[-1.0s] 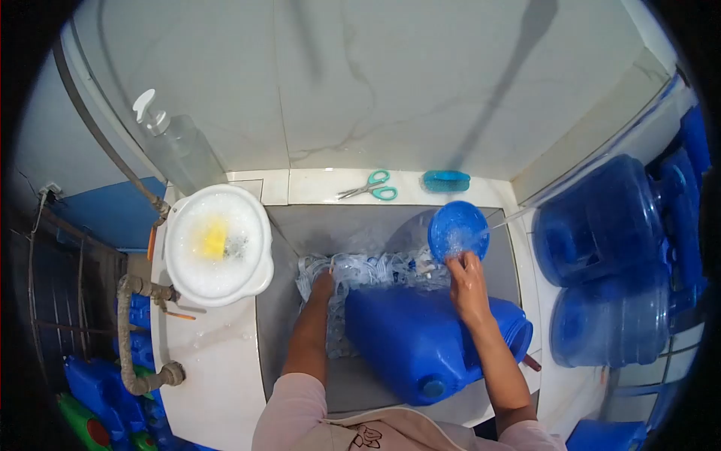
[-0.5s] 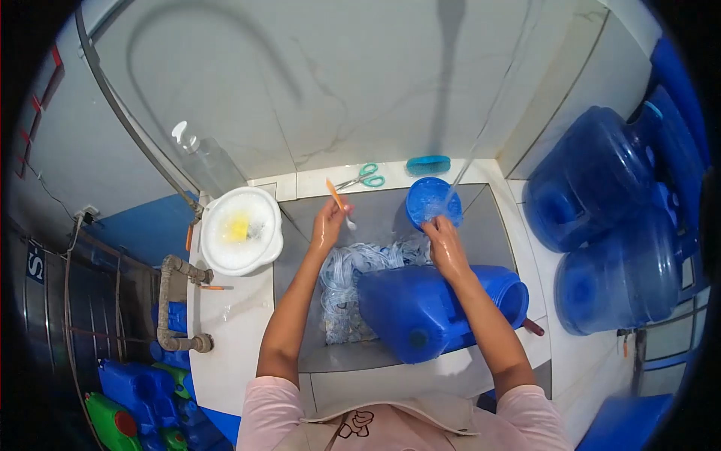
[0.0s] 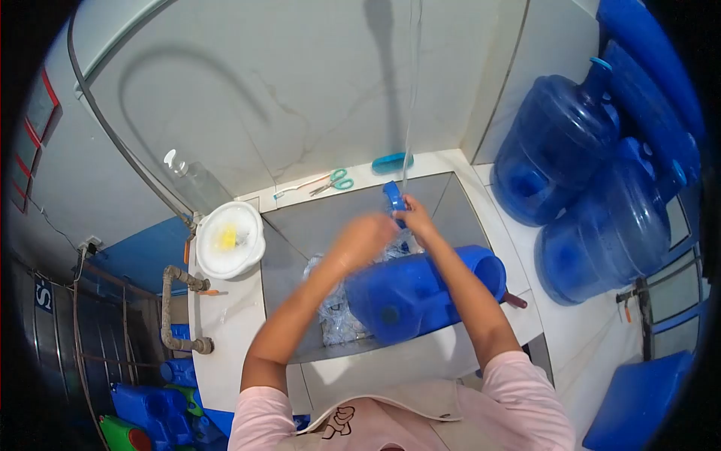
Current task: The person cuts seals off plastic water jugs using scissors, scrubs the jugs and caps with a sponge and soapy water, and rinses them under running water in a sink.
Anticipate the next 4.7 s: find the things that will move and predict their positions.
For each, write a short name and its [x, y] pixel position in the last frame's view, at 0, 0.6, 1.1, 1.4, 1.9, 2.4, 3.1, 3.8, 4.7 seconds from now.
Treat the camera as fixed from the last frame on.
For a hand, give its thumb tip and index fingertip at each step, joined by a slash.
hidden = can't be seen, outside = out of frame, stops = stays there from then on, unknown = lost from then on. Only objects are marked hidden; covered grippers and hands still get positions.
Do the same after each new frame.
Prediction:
blue rectangular water jug: [419, 293] [386, 273] [383, 274] [380, 272] [400, 266] [372, 275] [391, 249] [377, 256] [324, 279]
round blue jug lid: [394, 203] [447, 232] [424, 252] [415, 265] [445, 237] [403, 250] [425, 202] [401, 209] [319, 290]
left hand: [392, 233]/[392, 230] [384, 277]/[374, 263] [382, 277]/[370, 265] [369, 269]/[361, 256] [402, 263]/[392, 254] [361, 281]/[348, 276] [392, 219]/[385, 203] [366, 243]/[358, 233] [278, 348]/[265, 340]
right hand: [395, 213]/[396, 199] [455, 207]/[453, 209] [424, 280]/[397, 250] [427, 290]/[391, 256] [446, 228]/[468, 214] [413, 227]/[419, 219] [393, 174]/[388, 180] [399, 167]/[395, 171] [391, 198]/[392, 197]

